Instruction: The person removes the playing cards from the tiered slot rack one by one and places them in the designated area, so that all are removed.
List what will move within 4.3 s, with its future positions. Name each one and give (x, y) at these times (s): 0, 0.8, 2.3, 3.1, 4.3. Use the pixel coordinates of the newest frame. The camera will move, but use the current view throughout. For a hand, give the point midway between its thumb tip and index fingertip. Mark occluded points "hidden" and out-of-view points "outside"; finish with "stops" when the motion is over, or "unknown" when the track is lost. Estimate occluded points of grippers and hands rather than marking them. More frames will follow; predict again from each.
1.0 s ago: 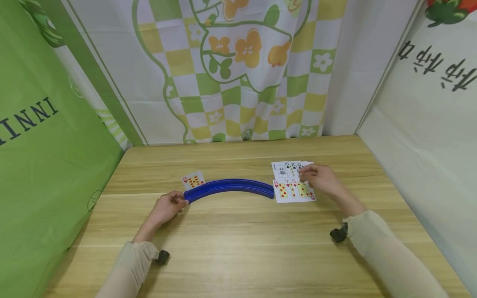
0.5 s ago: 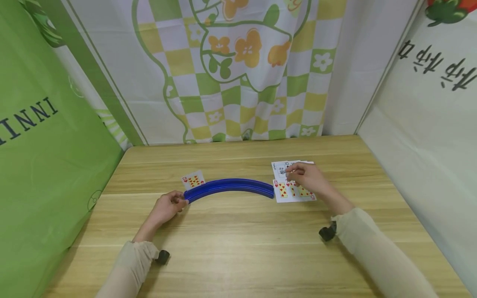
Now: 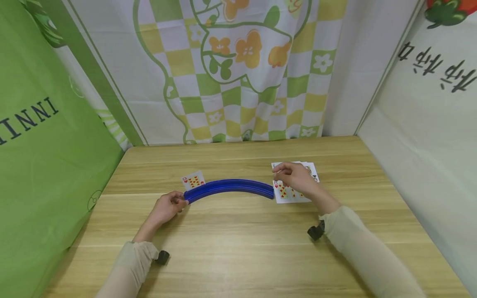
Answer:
right hand: (276, 174) (261, 171) (234, 173) (223, 173) (208, 174)

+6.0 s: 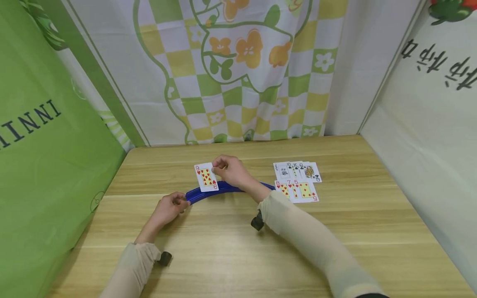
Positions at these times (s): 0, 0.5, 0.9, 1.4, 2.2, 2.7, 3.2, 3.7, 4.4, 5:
ten of hearts playing card: (206, 177) (217, 176) (228, 175) (240, 173) (257, 172) (271, 171) (283, 172) (296, 175) (310, 179) (319, 185)
right hand: (216, 168) (227, 166) (237, 165) (249, 162) (267, 162) (280, 162) (293, 163) (305, 165) (320, 169) (326, 174)

